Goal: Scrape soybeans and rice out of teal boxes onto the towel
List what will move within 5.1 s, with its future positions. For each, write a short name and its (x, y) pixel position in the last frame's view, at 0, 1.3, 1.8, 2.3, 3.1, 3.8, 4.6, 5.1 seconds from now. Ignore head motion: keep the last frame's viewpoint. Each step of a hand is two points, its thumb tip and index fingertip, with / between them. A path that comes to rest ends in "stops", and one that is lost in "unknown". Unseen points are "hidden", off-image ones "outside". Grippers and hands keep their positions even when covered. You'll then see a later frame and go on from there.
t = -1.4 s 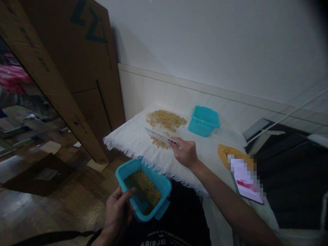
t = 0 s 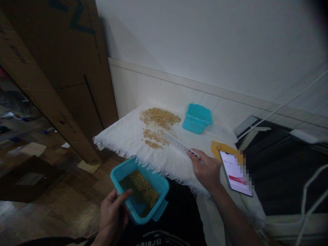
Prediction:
white slotted plastic scraper: (182, 147) (182, 147) (175, 150) (173, 149) (187, 161) (183, 161) (182, 159) (184, 158)
right hand: (190, 153)/(188, 151) (191, 153)/(188, 151) (185, 155)/(181, 154) (183, 155)/(180, 153) (199, 166)/(198, 163) (194, 167)/(192, 164) stops

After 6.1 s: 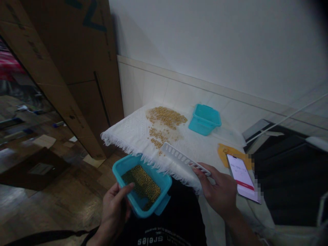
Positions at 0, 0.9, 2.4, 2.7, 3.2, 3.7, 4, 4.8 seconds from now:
teal plastic box with soybeans: (142, 184) (141, 184) (139, 182) (139, 182) (139, 182) (138, 182) (139, 182) (136, 179)
white slotted plastic scraper: (184, 162) (184, 154) (173, 162) (182, 154) (182, 157) (179, 159) (169, 166) (173, 152)
left hand: (134, 182)/(130, 191) (135, 182)/(130, 187) (131, 180)/(127, 186) (132, 180)/(128, 186) (132, 180)/(127, 188) (131, 179)/(127, 187) (131, 180)/(128, 183) (128, 177)/(125, 185)
right hand: (197, 168)/(193, 166) (196, 162)/(195, 160) (186, 165)/(183, 164) (193, 160)/(191, 158) (193, 164)/(191, 163) (191, 166)/(189, 164) (185, 172)/(180, 170) (184, 158)/(183, 157)

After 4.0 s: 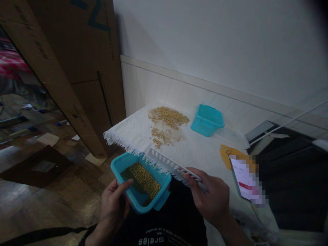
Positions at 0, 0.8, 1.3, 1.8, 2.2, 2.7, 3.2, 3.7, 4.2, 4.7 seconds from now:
white slotted plastic scraper: (172, 166) (176, 153) (170, 153) (166, 161) (189, 147) (190, 144) (186, 145) (184, 150) (187, 155) (185, 156)
right hand: (188, 173)/(183, 170) (187, 159)/(186, 158) (181, 159)/(179, 158) (180, 168)/(178, 165) (200, 155)/(199, 154) (199, 152)/(198, 151) (197, 153)/(195, 152) (195, 156)/(192, 155) (198, 162)/(196, 160) (198, 162)/(195, 161)

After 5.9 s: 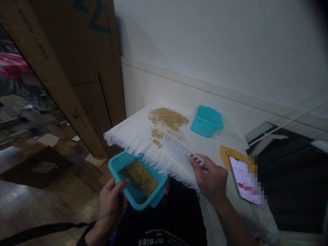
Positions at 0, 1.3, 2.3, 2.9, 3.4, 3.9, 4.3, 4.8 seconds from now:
teal plastic box with soybeans: (138, 179) (135, 177) (135, 177) (134, 177) (133, 176) (129, 173) stops
white slotted plastic scraper: (181, 151) (179, 148) (174, 150) (176, 145) (173, 146) (167, 142) (166, 141) (158, 142)
small batch of soybeans: (157, 137) (156, 136) (154, 136) (154, 136) (153, 136) (151, 138) (149, 141) (153, 136)
left hand: (130, 179)/(126, 184) (129, 177)/(123, 186) (127, 177)/(123, 183) (127, 175)/(123, 181) (126, 175)/(122, 181) (123, 173)/(118, 180) (122, 173)/(118, 180) (121, 171)/(117, 178)
right hand: (192, 159)/(192, 158) (190, 157)/(189, 155) (184, 157)/(182, 157) (186, 153)/(186, 150) (183, 154)/(182, 153) (177, 150)/(176, 148) (173, 148)/(172, 147) (165, 149)/(164, 148)

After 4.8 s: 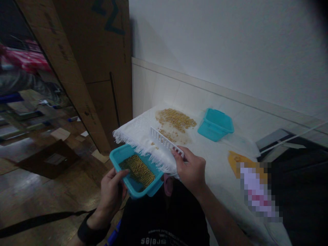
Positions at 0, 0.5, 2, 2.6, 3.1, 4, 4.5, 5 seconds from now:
teal plastic box with soybeans: (137, 171) (136, 171) (135, 170) (135, 171) (135, 170) (136, 169) (141, 174) (144, 177)
white slotted plastic scraper: (167, 143) (178, 143) (169, 145) (172, 141) (160, 154) (198, 144) (207, 140) (191, 133)
left hand: (130, 169)/(125, 175) (129, 168)/(125, 175) (128, 168)/(123, 175) (128, 168)/(123, 175) (128, 167)/(122, 174) (130, 168)/(125, 175) (135, 170)/(130, 177) (138, 172)/(133, 179)
right hand: (175, 150)/(172, 149) (186, 151)/(186, 149) (177, 154)/(175, 152) (180, 150)/(179, 147) (170, 159)/(167, 157) (208, 143)/(209, 144) (214, 143)/(213, 143) (199, 137)/(197, 137)

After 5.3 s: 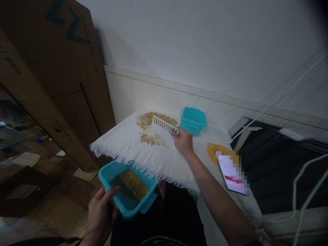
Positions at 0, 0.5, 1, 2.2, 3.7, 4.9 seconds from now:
teal plastic box with soybeans: (128, 187) (130, 187) (130, 188) (128, 189) (126, 186) (139, 194)
white slotted plastic scraper: (165, 129) (163, 133) (160, 135) (150, 131) (160, 131) (173, 149)
small batch of soybeans: (151, 139) (151, 139) (150, 141) (149, 142) (146, 145) (147, 146)
left hand: (120, 185)/(116, 193) (121, 186)/(116, 196) (122, 186)/(117, 196) (120, 185)/(116, 194) (118, 185)/(114, 193) (131, 192)/(128, 193)
right hand: (171, 130)/(171, 130) (171, 133)/(171, 134) (168, 136)/(168, 136) (156, 131)/(156, 131) (168, 134)/(167, 132) (183, 154)/(181, 152)

